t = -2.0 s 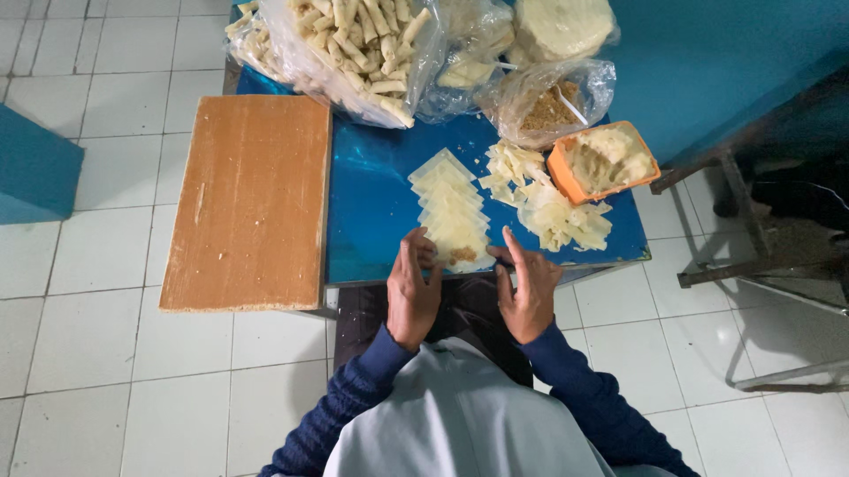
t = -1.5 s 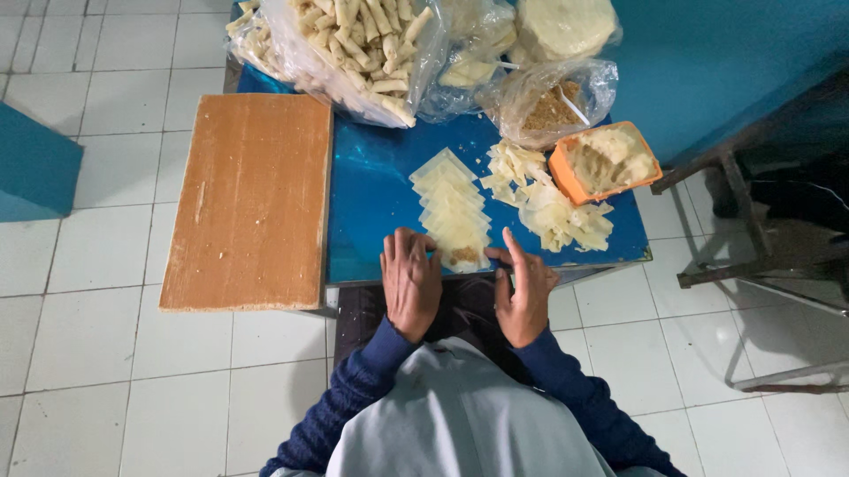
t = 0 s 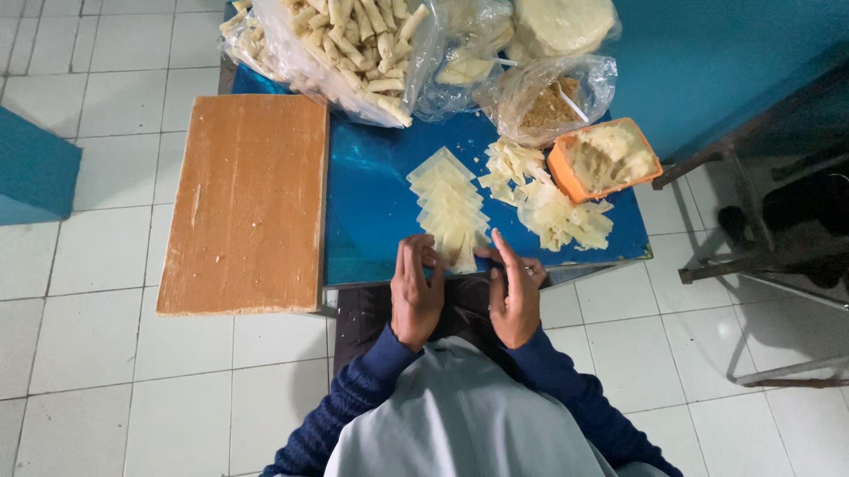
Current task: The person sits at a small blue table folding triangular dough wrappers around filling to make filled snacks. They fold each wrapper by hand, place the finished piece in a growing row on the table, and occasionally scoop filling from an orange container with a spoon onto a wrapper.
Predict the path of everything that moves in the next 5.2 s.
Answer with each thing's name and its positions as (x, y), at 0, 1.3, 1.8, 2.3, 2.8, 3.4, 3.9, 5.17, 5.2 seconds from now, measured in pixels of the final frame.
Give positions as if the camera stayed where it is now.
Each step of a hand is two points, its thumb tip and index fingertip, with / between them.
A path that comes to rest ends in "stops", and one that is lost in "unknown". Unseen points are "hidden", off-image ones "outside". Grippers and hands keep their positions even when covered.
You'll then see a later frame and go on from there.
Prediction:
thin dough wrapper: (459, 250) (461, 249) (459, 248) (457, 235) (458, 239) (458, 237) (466, 229) hidden hidden
left hand: (438, 262)/(430, 238) (456, 258)/(453, 252) (449, 244)/(449, 245) (453, 238)/(448, 239) (452, 251)/(450, 240) (452, 237)/(453, 235) (453, 267)/(452, 237) (466, 276)/(463, 237) (466, 277)/(464, 238)
right hand: (496, 271)/(497, 233) (476, 244)/(476, 237) (476, 262)/(463, 247) (469, 240)/(468, 234) (465, 240)/(464, 237) (466, 243)/(468, 234) (481, 234)/(457, 208) (494, 8)/outside (503, 30)/(489, 4)

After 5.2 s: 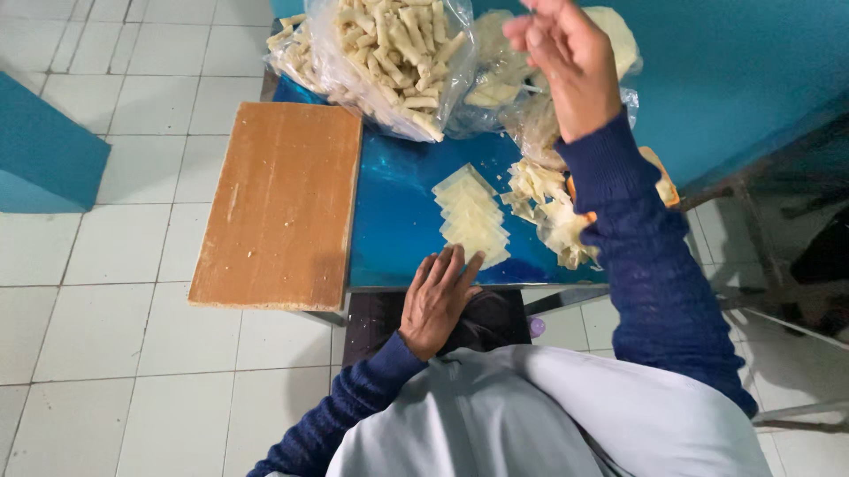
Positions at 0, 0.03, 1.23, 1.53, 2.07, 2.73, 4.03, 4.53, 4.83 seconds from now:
white plastic spoon: hidden hidden (592, 128) (599, 123) (518, 230) (495, 253) (596, 127) stops
left hand: (479, 290)/(479, 252) (479, 291)/(480, 253) (450, 257)/(447, 258) (448, 255)/(446, 253) (450, 255)/(443, 239) (456, 252)/(450, 228) (461, 266)/(464, 244) (458, 254)/(462, 242) (459, 254)/(463, 245)
right hand: (526, 39)/(514, 17) (533, 59)/(521, 34) (601, 128)/(593, 127) (611, 117)/(606, 116) (542, 234)/(534, 230) (526, 272)/(511, 256) (506, 254)/(510, 248) (503, 260)/(505, 243) (505, 257)/(510, 249)

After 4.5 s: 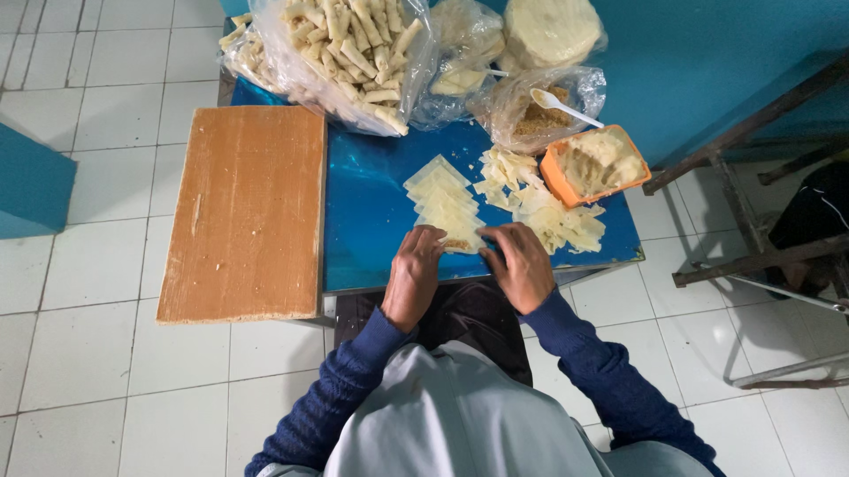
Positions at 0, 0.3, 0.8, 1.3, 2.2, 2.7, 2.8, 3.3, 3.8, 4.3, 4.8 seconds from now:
thin dough wrapper: (459, 242) (459, 241) (454, 245) (453, 230) (452, 233) (458, 228) (460, 223) (457, 206) (392, 1) hidden hidden
left hand: (439, 246)/(442, 235) (440, 247)/(443, 237) (443, 252)/(449, 240) (443, 230)/(445, 230) (443, 236)/(443, 234) (442, 260)/(443, 238) (447, 271)/(447, 242) (455, 273)/(448, 242) (460, 277)/(456, 242) (457, 278)/(459, 248) (433, 245)/(419, 237)
right hand: (485, 249)/(485, 232) (487, 246)/(491, 237) (468, 254)/(463, 240) (465, 233)/(463, 225) (458, 238)/(459, 230) (472, 244)/(454, 224) (469, 236)/(453, 213) (451, 219)/(440, 181) (453, 9)/outside (561, 101)/(570, 103) (587, 94)/(585, 103)

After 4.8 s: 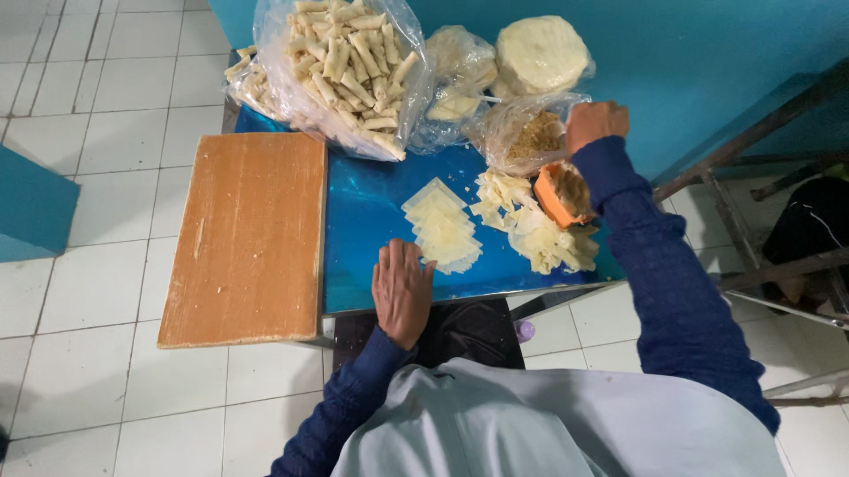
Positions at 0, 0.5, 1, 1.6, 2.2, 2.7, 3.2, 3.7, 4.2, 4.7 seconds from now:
white plastic spoon: (558, 125) (565, 125) (485, 225) (468, 251) (563, 132) (560, 143) stops
left hand: (432, 265)/(418, 257) (434, 264)/(424, 261) (431, 264)/(430, 261) (439, 255)/(430, 244) (439, 263)/(430, 248) (434, 261)/(431, 244) (443, 258)/(438, 239) (454, 278)/(446, 252) (441, 245)/(443, 243) (446, 251)/(445, 250)
right hand: (579, 117)/(577, 126) (568, 118)/(568, 121) (499, 224)/(494, 220) (491, 261)/(481, 250) (568, 125)/(570, 131) (480, 252)/(487, 246) (475, 250)/(468, 242) (470, 249)/(469, 243) (460, 247)/(457, 238) (458, 256)/(458, 246)

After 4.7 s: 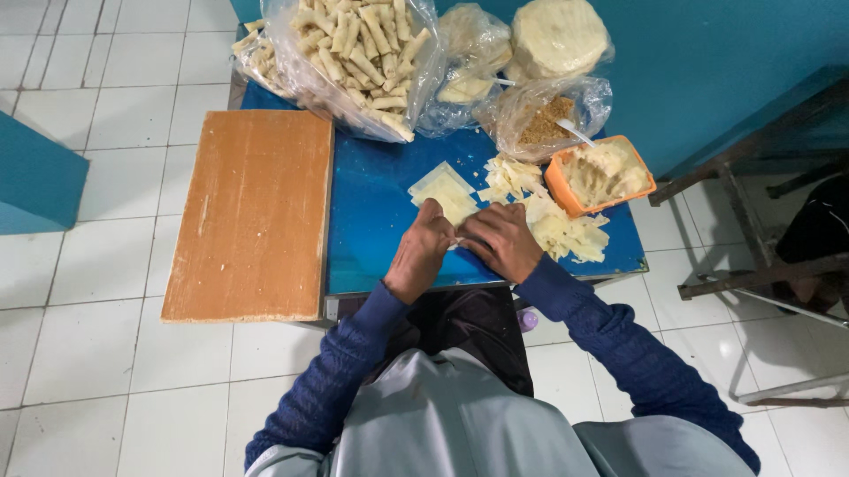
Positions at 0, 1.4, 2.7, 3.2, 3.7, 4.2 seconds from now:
thin dough wrapper: (455, 235) (464, 159) hidden hidden hidden hidden
left hand: (452, 237)/(451, 237) (457, 264)/(454, 237) (424, 246)/(421, 233) (448, 246)/(431, 227) (437, 242)/(419, 231) (435, 239)/(425, 233)
right hand: (463, 243)/(463, 233) (463, 153)/(465, 119) (483, 196)/(487, 198) (501, 215)/(491, 212) (588, 111)/(587, 119) (565, 98)/(564, 99)

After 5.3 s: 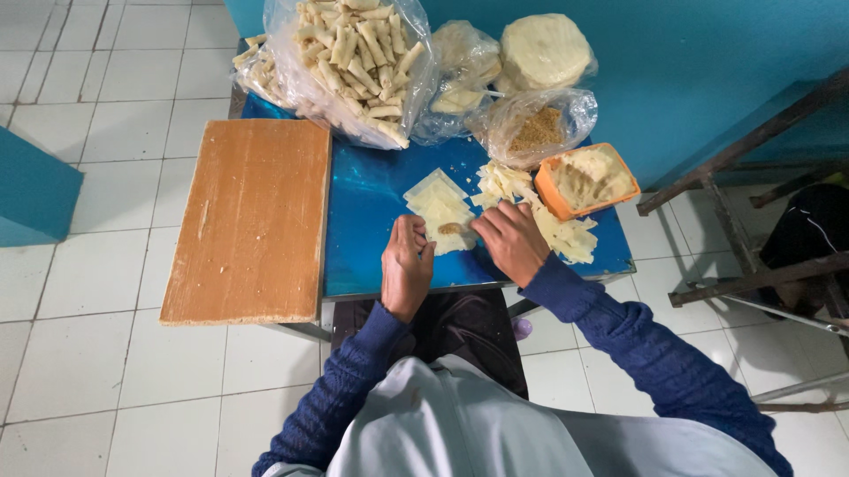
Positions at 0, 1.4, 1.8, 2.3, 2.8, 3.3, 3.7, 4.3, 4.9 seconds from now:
white plastic spoon: (466, 228) (565, 133) stops
left hand: (433, 244)/(420, 225) (446, 264)/(434, 228) (444, 260)/(437, 229) (446, 259)/(440, 233) (437, 233)/(438, 230) (435, 232)/(438, 229) (432, 223)/(434, 223) (424, 251)/(439, 227) (422, 264)/(437, 234)
right hand: (484, 234)/(475, 225) (477, 235)/(482, 232) (470, 239)/(463, 221) (461, 229)/(465, 225) (456, 238)/(448, 229) (450, 237)/(450, 230) (449, 231)/(449, 224) stops

